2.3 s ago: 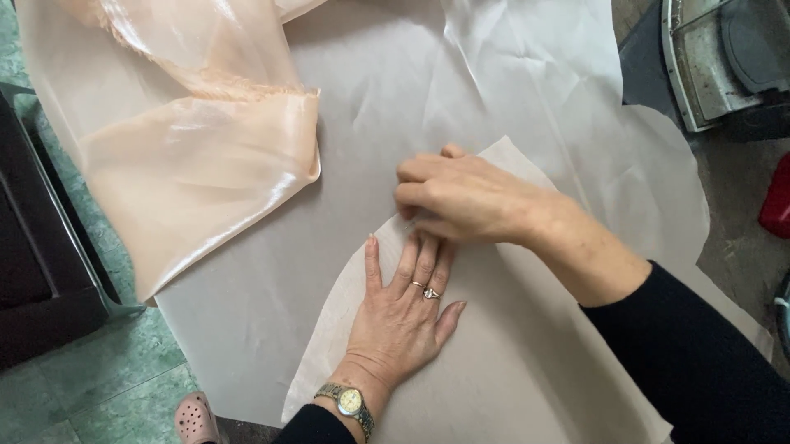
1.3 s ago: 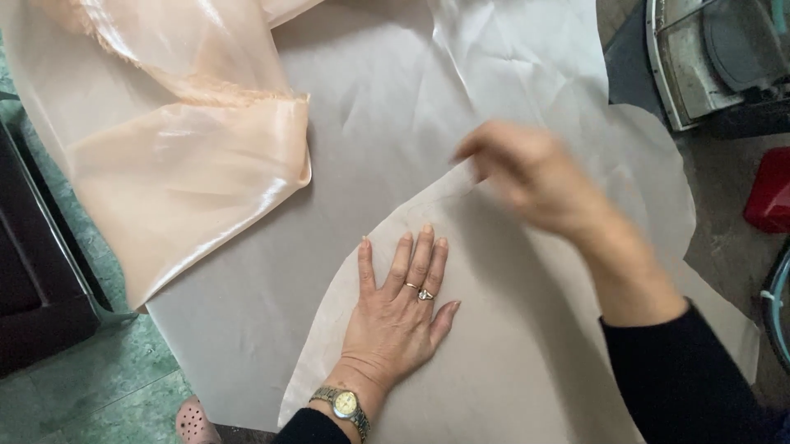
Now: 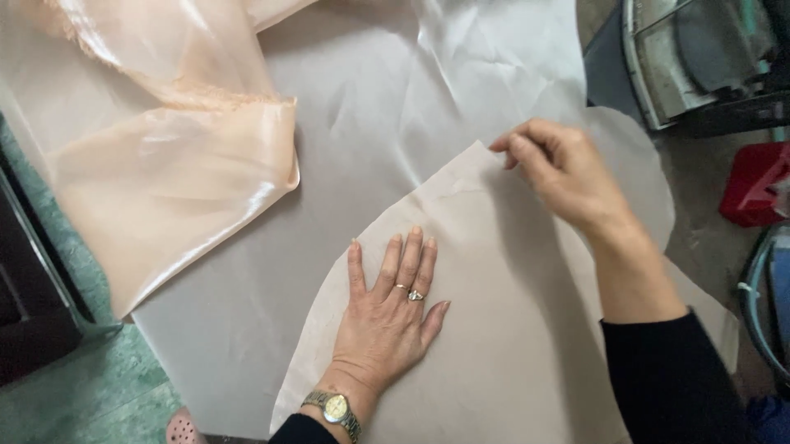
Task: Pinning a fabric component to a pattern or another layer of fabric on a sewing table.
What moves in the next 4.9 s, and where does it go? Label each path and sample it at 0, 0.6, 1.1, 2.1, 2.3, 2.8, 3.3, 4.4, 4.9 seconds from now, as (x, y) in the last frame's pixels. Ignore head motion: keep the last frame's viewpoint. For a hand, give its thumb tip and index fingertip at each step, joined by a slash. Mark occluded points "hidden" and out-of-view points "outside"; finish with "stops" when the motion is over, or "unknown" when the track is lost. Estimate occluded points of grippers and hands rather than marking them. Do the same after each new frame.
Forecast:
thin metal sewing needle: hidden hidden (483, 149) (477, 146) (456, 168) (420, 200) (444, 230) (444, 230) (435, 229)
left hand: (447, 304)/(434, 240) (448, 303)/(436, 241) (441, 303)/(415, 232) (372, 351)/(341, 285) (312, 350)/(269, 291) (429, 372)/(429, 306) (404, 375)/(411, 308) (361, 362)/(364, 306) (369, 343)/(366, 291)
right hand: (509, 144)/(491, 153) (501, 134)/(487, 126) (493, 152)/(496, 157) (498, 150)/(480, 127) (463, 172)/(460, 178) (433, 199)/(438, 203) (601, 373)/(619, 330) (486, 259)/(485, 258) (447, 228)/(452, 228)

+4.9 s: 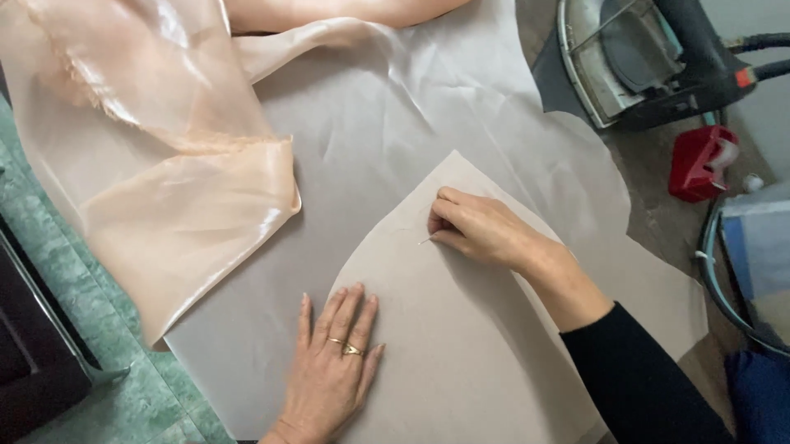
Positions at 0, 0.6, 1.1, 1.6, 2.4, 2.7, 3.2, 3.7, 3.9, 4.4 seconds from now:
thin metal sewing needle: (427, 239) (394, 213) (394, 232) (389, 239) stops
left hand: (381, 346)/(374, 299) (423, 322)/(414, 271) (423, 318)/(408, 264) stops
right hand: (437, 237)/(442, 236) (408, 212)/(404, 213) (398, 226)/(403, 229) (403, 228)/(401, 237) (392, 229)/(405, 228) (393, 228)/(402, 230) (390, 229)/(396, 234) stops

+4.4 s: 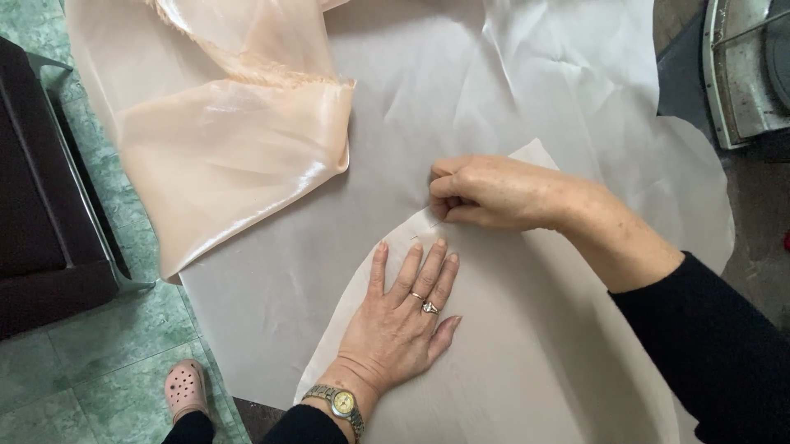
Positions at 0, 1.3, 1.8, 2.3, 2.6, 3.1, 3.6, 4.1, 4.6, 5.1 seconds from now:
thin metal sewing needle: (437, 224) hidden hidden (445, 228) (499, 164) (546, 135) (425, 226) (419, 237) stops
left hand: (459, 320)/(457, 256) (463, 318)/(460, 253) (463, 317)/(461, 252) (461, 317)/(458, 252) (460, 318)/(459, 254) (462, 309)/(450, 240) (434, 357)/(432, 295) (437, 332)/(428, 269) stops
right hand: (449, 215)/(452, 220) (736, 26)/(748, 23) (436, 224)/(432, 214) (455, 226)/(464, 227) (501, 171)/(485, 181) (554, 141)/(538, 120) (440, 222)/(436, 227) (430, 231)/(428, 241) (424, 229)/(426, 237) (424, 229)/(433, 234)

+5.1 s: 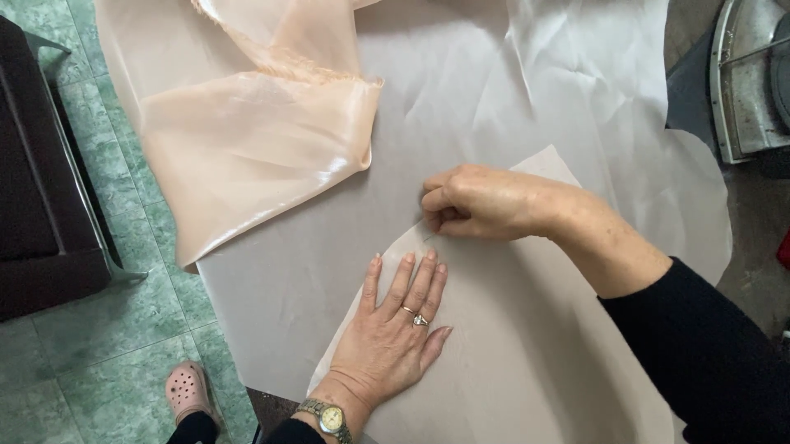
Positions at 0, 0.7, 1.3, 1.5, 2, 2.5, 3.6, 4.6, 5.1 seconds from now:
left hand: (450, 331)/(446, 268) (450, 330)/(445, 268) (451, 330)/(446, 267) (450, 329)/(444, 267) (450, 330)/(443, 268) (449, 331)/(444, 269) (453, 329)/(447, 267) (412, 369)/(407, 310) (427, 353)/(418, 292)
right hand: (442, 228)/(451, 234) (438, 232)/(444, 237) (436, 234)/(441, 239) (436, 231)/(443, 236) (405, 248)/(419, 249) (373, 238)/(377, 241) (590, 139)/(586, 136) (419, 248)/(424, 253) (424, 246)/(423, 256)

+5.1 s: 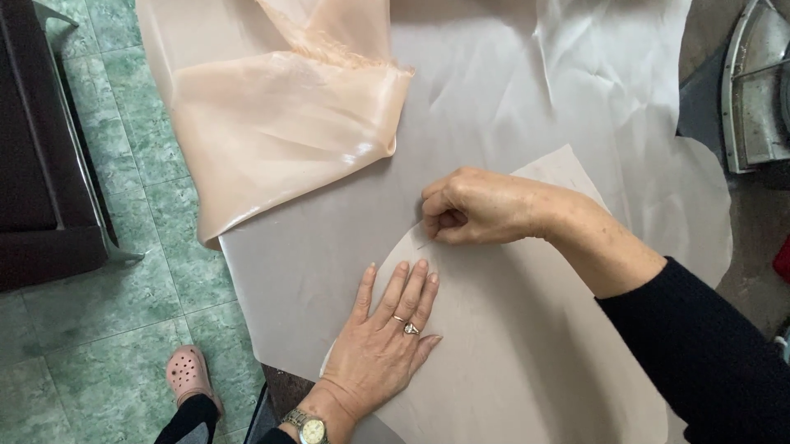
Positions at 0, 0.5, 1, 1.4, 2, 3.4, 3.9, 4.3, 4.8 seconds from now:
thin metal sewing needle: hidden hidden hidden hidden hidden hidden (643, 124) (582, 171) (587, 157)
left hand: (441, 338)/(438, 277) (438, 338)/(437, 277) (439, 337)/(437, 276) (438, 337)/(437, 276) (439, 338)/(436, 277) (443, 343)/(447, 286) (442, 340)/(448, 287) (443, 339)/(448, 285) (449, 325)/(443, 256)
right hand: (446, 233)/(445, 242) (432, 234)/(441, 240) (424, 238)/(435, 243) (425, 238)/(432, 244) (423, 241)/(431, 247) (457, 167)/(459, 171) (653, 126)/(662, 117) (588, 175)/(586, 178) (591, 155)/(586, 167)

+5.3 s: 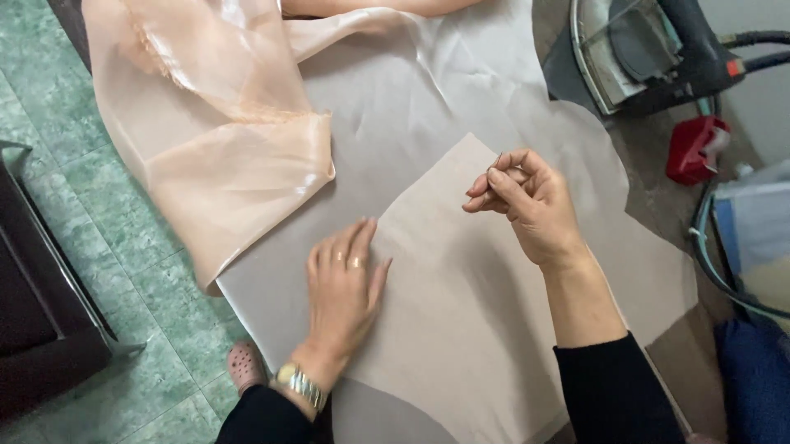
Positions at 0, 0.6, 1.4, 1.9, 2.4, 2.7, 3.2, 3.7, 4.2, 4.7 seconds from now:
thin metal sewing needle: (495, 162) (521, 181) (480, 153) (379, 264) (372, 268) (370, 267) (366, 268) stops
left hand: (390, 267)/(377, 224) (399, 248)/(392, 251) (426, 301)/(420, 248) (382, 376)/(383, 339) (382, 338)/(376, 300) (383, 334)/(376, 297) stops
right hand: (493, 170)/(496, 165) (523, 184)/(528, 182) (482, 151)/(486, 155) (388, 251)/(386, 258) (385, 255)/(386, 263) (383, 253)/(389, 257) (370, 259)/(386, 254) (369, 258)/(375, 263) (368, 260)/(378, 261) (375, 261)/(374, 253)

